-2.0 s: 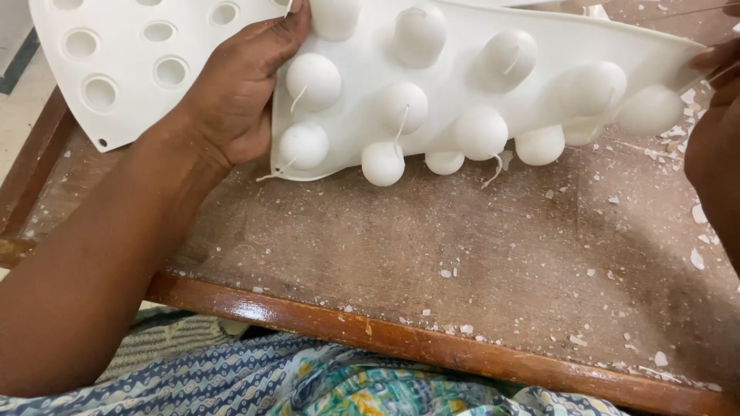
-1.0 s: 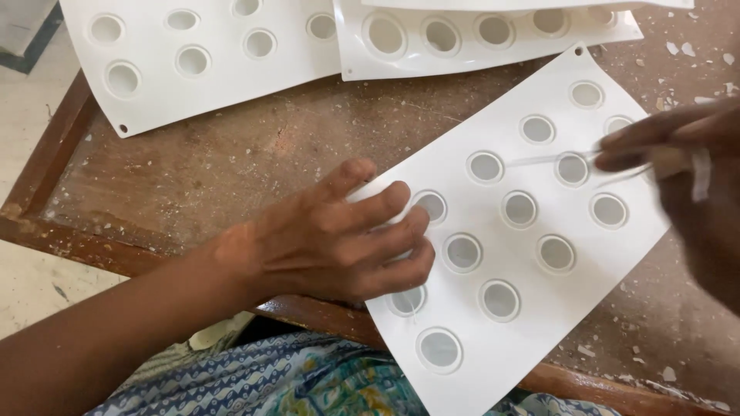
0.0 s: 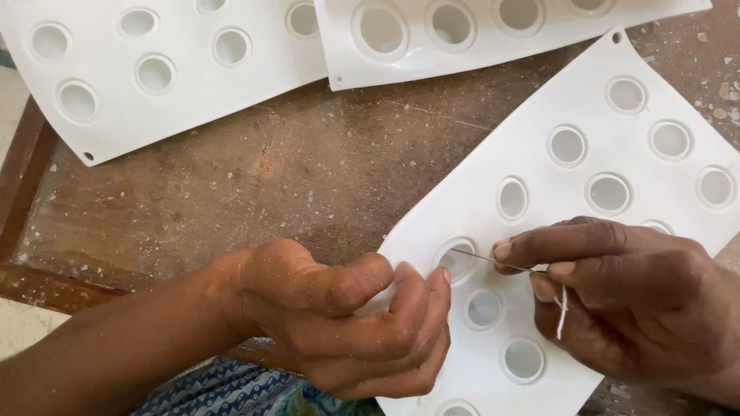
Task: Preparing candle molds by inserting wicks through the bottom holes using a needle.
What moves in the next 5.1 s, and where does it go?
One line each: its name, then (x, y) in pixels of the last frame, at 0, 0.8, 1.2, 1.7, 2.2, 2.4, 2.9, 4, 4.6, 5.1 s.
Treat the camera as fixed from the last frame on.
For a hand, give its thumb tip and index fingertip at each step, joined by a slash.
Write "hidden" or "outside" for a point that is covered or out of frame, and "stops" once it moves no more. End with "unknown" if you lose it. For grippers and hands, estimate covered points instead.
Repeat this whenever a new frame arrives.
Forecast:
white silicone candle mold: (561, 231) (554, 246) (555, 268) (552, 268) (555, 244) (553, 232) (544, 238) (561, 135) (542, 142) (543, 152)
long metal needle: (491, 259) (498, 303) (495, 338) (536, 244) (593, 113) (591, 120) hidden hidden hidden hidden
white cotton wick: (562, 310) hidden hidden hidden (464, 243) (459, 238) (421, 220) hidden hidden hidden
left hand: (433, 350)/(415, 301) (437, 317)/(422, 305) (437, 276)/(412, 320) (430, 287)/(404, 331) (427, 297)/(402, 342) (428, 297)/(404, 339) (424, 300)/(390, 312) (525, 82)/outside (502, 23)/outside (383, 110)/(391, 84)
right hand: (554, 285)/(554, 291) (597, 265)/(598, 228) (536, 228)/(496, 180) (450, 230)/(458, 227) (643, 49)/(622, 46) (658, 57)/(624, 45) outside/(686, 124) (663, 170)/(631, 143) (680, 173)/(694, 208) (675, 166)/(694, 207)

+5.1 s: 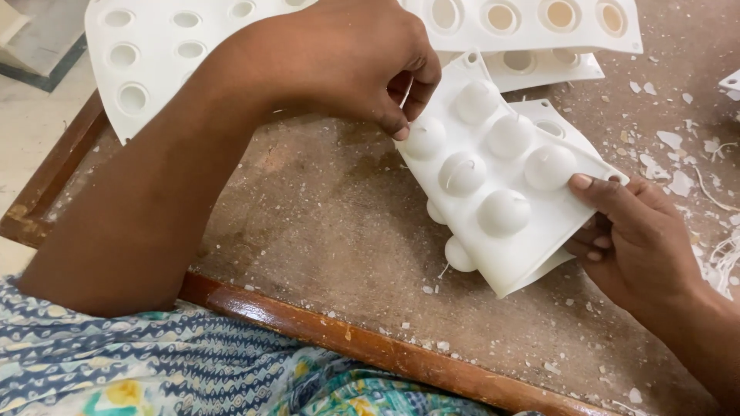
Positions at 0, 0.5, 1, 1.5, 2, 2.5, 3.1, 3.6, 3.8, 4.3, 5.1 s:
white silicone candle mold: (497, 173) (439, 213) (444, 211) (462, 220) (464, 224) (460, 221) (461, 218) (464, 219) (466, 220) (455, 226) (441, 224)
left hand: (389, 130)/(395, 115) (368, 79)/(332, 88) (356, 192)/(328, 155) (362, 207)/(415, 159) (371, 172)/(429, 116) (360, 166)/(370, 171) (362, 190)/(369, 176) (368, 188)/(364, 160) (366, 188)/(358, 160) (420, 192)/(395, 159) (416, 208)/(419, 152)
right hand: (582, 185)/(595, 212) (523, 340)/(515, 286) (527, 272)/(517, 260) (496, 295)/(502, 272) (506, 303)/(503, 277) (504, 300)/(506, 278) (504, 299)/(507, 279) (505, 299)/(507, 279) (506, 302)/(508, 280) (499, 306)/(498, 282) (603, 175)/(602, 175)

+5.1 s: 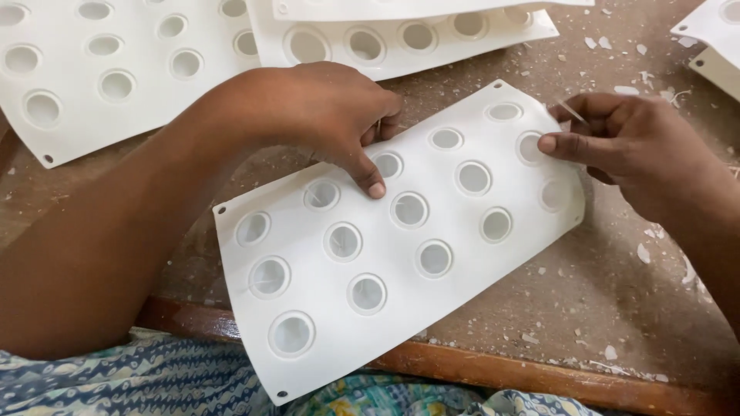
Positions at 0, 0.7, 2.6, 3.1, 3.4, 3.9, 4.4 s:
white silicone candle mold: (407, 214) (429, 174) (408, 219) (412, 217) (410, 214) (394, 225) (395, 225)
long metal needle: (575, 113) hidden hidden hidden hidden (558, 122) (557, 129)
left hand: (372, 204)/(369, 144) (328, 156)/(353, 121) (332, 170)/(304, 131) (334, 165)/(309, 125) (316, 162)/(318, 116) (287, 168)/(297, 142) (291, 176)/(299, 148)
right hand: (557, 145)/(557, 146) (617, 141)/(620, 132) unknown

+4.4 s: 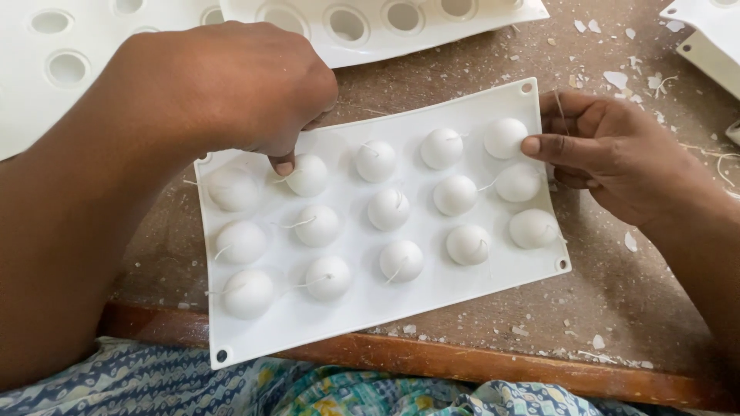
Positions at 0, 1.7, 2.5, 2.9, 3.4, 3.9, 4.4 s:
white silicone candle mold: (388, 214) (340, 175) (327, 173) stops
long metal needle: (560, 110) outside (693, 181) (620, 196) (498, 179) (498, 137) (517, 204)
short white wick scrap: hidden hidden hidden hidden (529, 189) (562, 193) (562, 193)
left hand: (277, 165)/(285, 134) (419, 287)/(429, 274) (531, 163)/(540, 168) (579, 227)/(588, 204) (514, 190)/(524, 174) (526, 191)/(535, 198) (514, 231)/(520, 227)
right hand: (531, 144)/(514, 124) outside outside (685, 212)/(707, 220) (537, 224)/(535, 231) (635, 204)/(631, 193) (696, 236)/(680, 228)

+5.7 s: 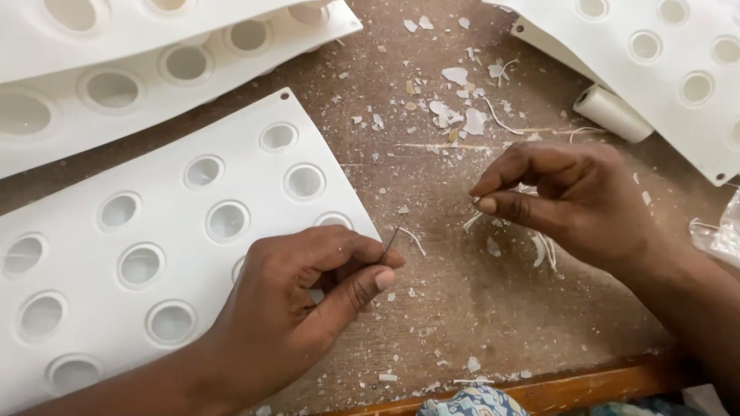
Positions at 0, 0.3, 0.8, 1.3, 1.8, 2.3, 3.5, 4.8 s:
long metal needle: (386, 247) (388, 243) (391, 237) (390, 236) (403, 244) (388, 238) (400, 241) (408, 216)
bundle of white wicks: (509, 208) (463, 246) (475, 244) (470, 249) (470, 249) (470, 249) hidden hidden
white cotton wick: hidden (412, 262) (423, 249) (417, 253) (422, 250) (426, 248) (426, 300) (405, 260)
left hand: (388, 279)/(395, 264) (392, 279)/(390, 258) (393, 270)/(394, 263) (389, 267)/(390, 257) (397, 280)/(393, 271) (392, 272)/(391, 273) (398, 279)/(396, 269) (387, 255)/(384, 228)
right hand: (491, 206)/(483, 204) (429, 269)/(427, 241) (458, 242)/(461, 220) (504, 181)/(512, 172) (432, 272)/(425, 266) (464, 237)/(460, 242) (441, 284)/(426, 219) (427, 238)/(417, 252)

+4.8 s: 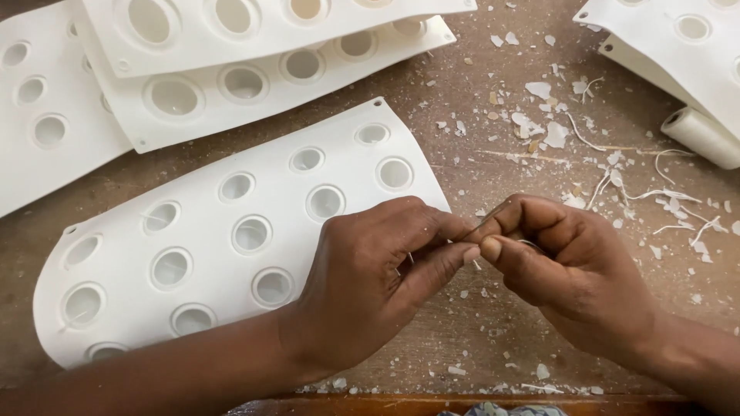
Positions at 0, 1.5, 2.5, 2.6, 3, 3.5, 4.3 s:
long metal needle: (486, 222) (478, 232) (477, 232) (477, 232) (477, 233) (455, 283) hidden
white cotton wick: (478, 263) (529, 259) (469, 257) (469, 257) (503, 256) (473, 241) (470, 252)
left hand: (470, 254)/(467, 230) (470, 267)/(446, 260) (471, 268)/(444, 261) (472, 267)/(444, 261) (469, 268)/(446, 261) (463, 245)/(451, 232) (450, 245)/(437, 237)
right hand: (497, 246)/(484, 259) (508, 218)/(499, 213) (506, 219)/(496, 216) (505, 218)/(495, 215) (505, 222)/(491, 217) (494, 249)/(471, 244) (471, 271)/(455, 260)

